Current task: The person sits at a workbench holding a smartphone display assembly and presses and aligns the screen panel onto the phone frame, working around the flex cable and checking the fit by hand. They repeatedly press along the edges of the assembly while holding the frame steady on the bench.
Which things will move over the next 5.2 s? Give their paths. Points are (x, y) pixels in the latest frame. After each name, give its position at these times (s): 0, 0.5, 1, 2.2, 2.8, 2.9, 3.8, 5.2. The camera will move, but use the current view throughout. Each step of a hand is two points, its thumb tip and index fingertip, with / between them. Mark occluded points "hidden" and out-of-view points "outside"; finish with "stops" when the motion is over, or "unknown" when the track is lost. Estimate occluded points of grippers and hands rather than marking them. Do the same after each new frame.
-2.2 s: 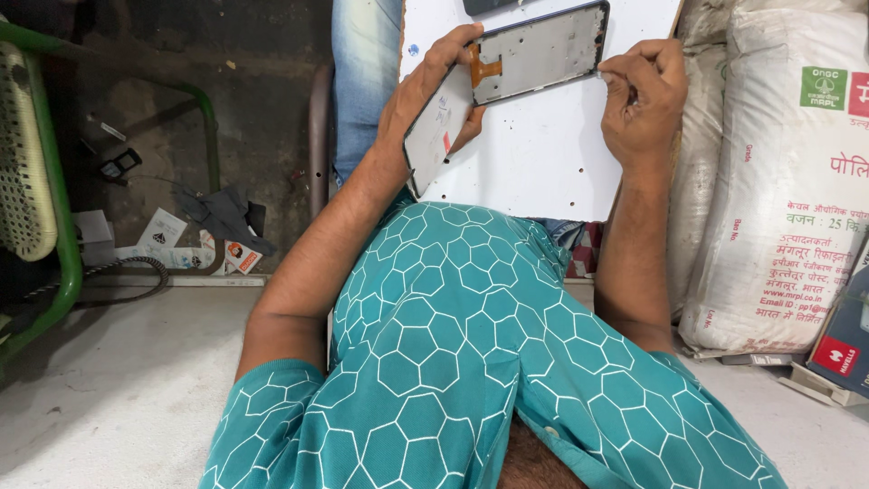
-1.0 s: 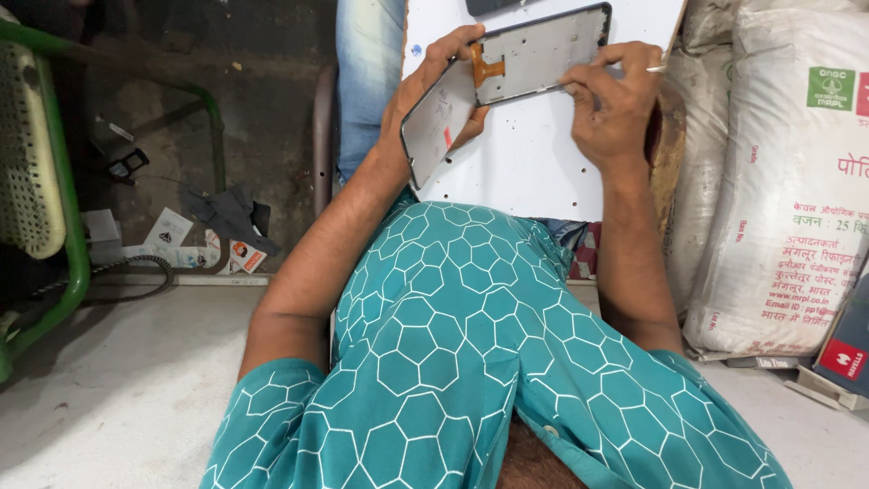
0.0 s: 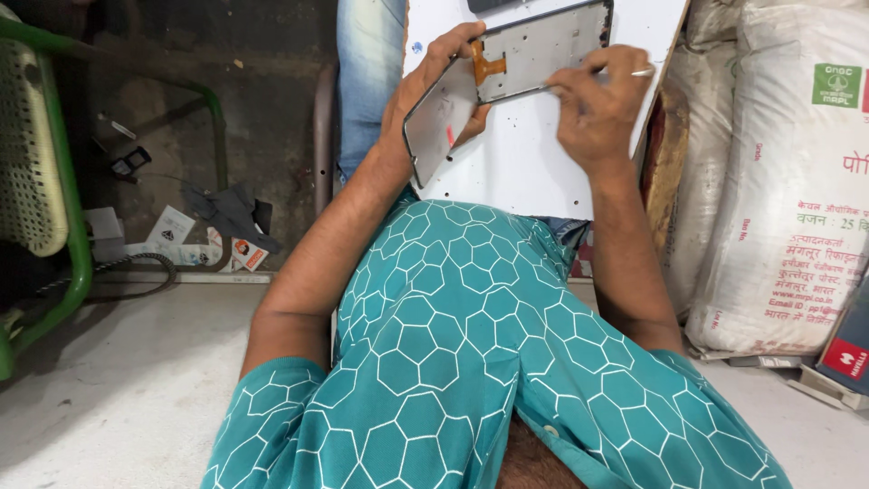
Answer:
thin metal scraping tool: (595, 82) (589, 84) (583, 89) (628, 89) (598, 93) (597, 93) (578, 103) (629, 85)
left hand: (492, 111)/(473, 28) (490, 111)/(474, 29) (491, 112)/(475, 32) (493, 116)/(470, 46) (492, 111)/(474, 68) stops
right hand: (558, 83)/(555, 84) (557, 91)/(551, 88) (550, 93)/(543, 92) (612, 81)/(613, 73) (578, 83)/(580, 80) (577, 83)/(579, 80) (575, 82)/(577, 85) (615, 73)/(616, 67)

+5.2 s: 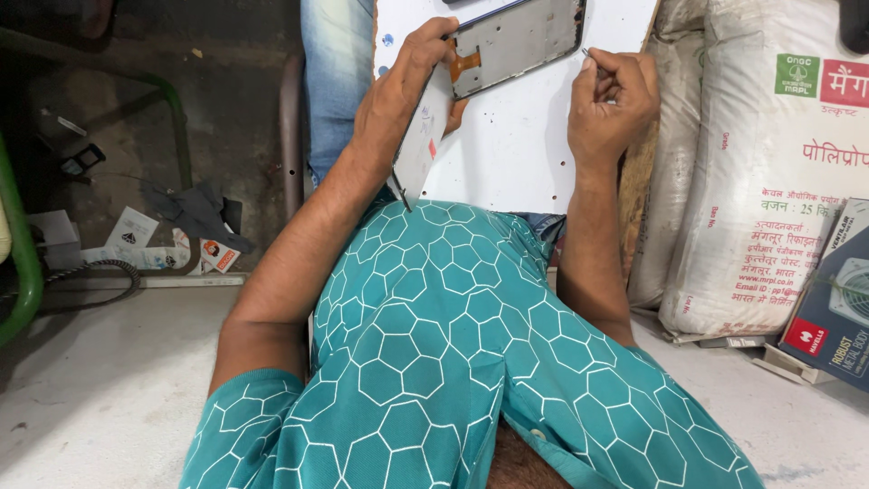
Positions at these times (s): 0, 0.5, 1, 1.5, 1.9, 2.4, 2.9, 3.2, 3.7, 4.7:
thin metal scraping tool: (604, 73) (600, 73) (594, 79) (574, 93) (559, 96) (602, 84) (505, 108) (494, 113) (492, 118) (535, 95)
right hand: (590, 61)/(591, 55) (590, 58)/(591, 52) (582, 63)/(585, 61) (566, 75)/(569, 77) (551, 83)/(553, 77) (590, 70)/(592, 65) (490, 102)/(492, 95) (481, 108)/(482, 102) (477, 101)/(482, 104) (526, 80)/(532, 84)

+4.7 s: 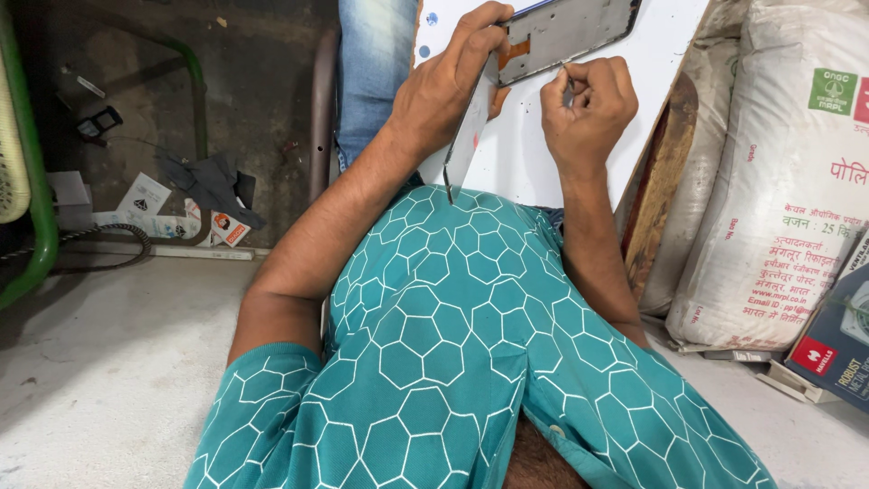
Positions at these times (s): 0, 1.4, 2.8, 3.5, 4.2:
thin metal scraping tool: (570, 88) (565, 88) (573, 88) (573, 86) (553, 96)
right hand: (562, 72)/(568, 76) (557, 71)/(564, 72) (559, 70)/(565, 73) (552, 72)/(560, 74) (543, 79)/(549, 82)

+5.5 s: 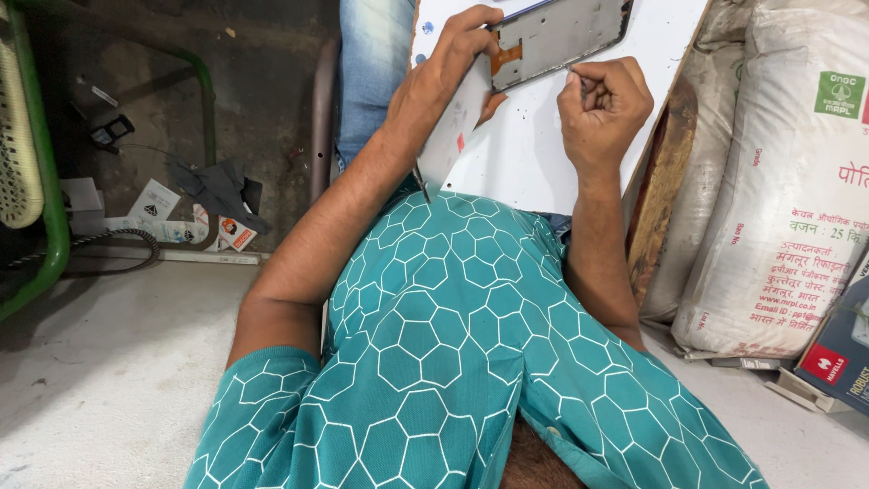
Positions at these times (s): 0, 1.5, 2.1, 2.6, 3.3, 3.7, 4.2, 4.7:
phone frame with attached display panel: (524, 53) (529, 57) (530, 60) (532, 61) (532, 62) (527, 59) (522, 50) (501, 33)
thin metal scraping tool: (584, 87) (608, 80) (584, 91) (587, 91) (583, 92) (570, 99) (610, 73) (573, 59)
left hand: (506, 92)/(493, 45) (506, 92)/(495, 58) (506, 92)/(499, 63) (505, 92)/(500, 63) (500, 88)/(502, 63) (504, 89)/(498, 61) (498, 89)/(486, 53) (483, 76)/(468, 25)
right hand: (574, 75)/(574, 73) (592, 66)/(593, 68) (572, 79)/(577, 81) (574, 78)/(580, 82) (572, 79)/(576, 86) (562, 80)/(568, 83) (596, 58)/(596, 62) (557, 45)/(561, 39)

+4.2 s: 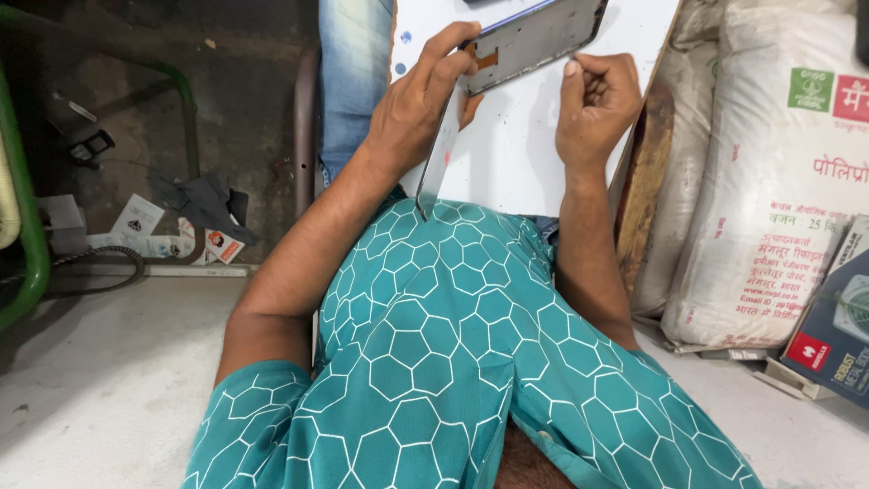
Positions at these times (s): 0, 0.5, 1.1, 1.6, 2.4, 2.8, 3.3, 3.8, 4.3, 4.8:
phone frame with attached display panel: (501, 57) (480, 41) (468, 34) (469, 33) (468, 35) (469, 38) (482, 55) stops
thin metal scraping tool: (588, 77) (552, 64) (530, 60) (536, 55) (538, 66) (571, 76) (603, 63) (594, 56) (597, 52) (585, 65)
left hand: (480, 96)/(466, 62) (464, 83)/(447, 34) (452, 77)/(434, 28) (454, 73)/(435, 25) (454, 77)/(438, 26) (450, 81)/(442, 43) (459, 93)/(453, 60) (464, 97)/(454, 65) stops
right hand: (574, 63)/(574, 66) (535, 51)/(540, 45) (517, 49)/(521, 42) (521, 45)/(526, 34) (531, 65)/(530, 47) (554, 62)/(553, 51) (585, 50)/(605, 33) (587, 36)/(597, 33) (589, 32)/(599, 35) (572, 47)/(576, 47)

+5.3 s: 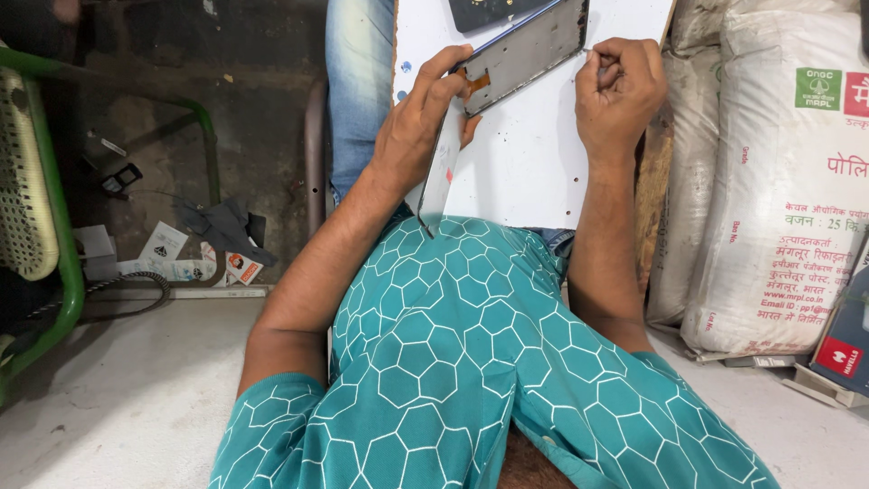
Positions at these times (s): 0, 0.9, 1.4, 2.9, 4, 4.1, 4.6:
phone frame with attached display panel: (492, 77) (493, 77) (494, 76) (480, 64) (478, 59) (478, 59) (484, 65)
thin metal scraping tool: (604, 67) (595, 78) (598, 69) (584, 52) (576, 63) (580, 62) (596, 51)
left hand: (480, 116)/(463, 84) (480, 115)/(464, 84) (478, 114)/(463, 81) (468, 108)/(453, 29) (465, 106)/(451, 23) (466, 107)/(453, 25) (466, 108)/(461, 27)
right hand: (594, 54)/(594, 51) (582, 62)/(584, 66) (589, 53)/(594, 54) (575, 39)/(581, 33) (569, 53)/(572, 44) (572, 52)/(575, 43) (586, 35)/(590, 28)

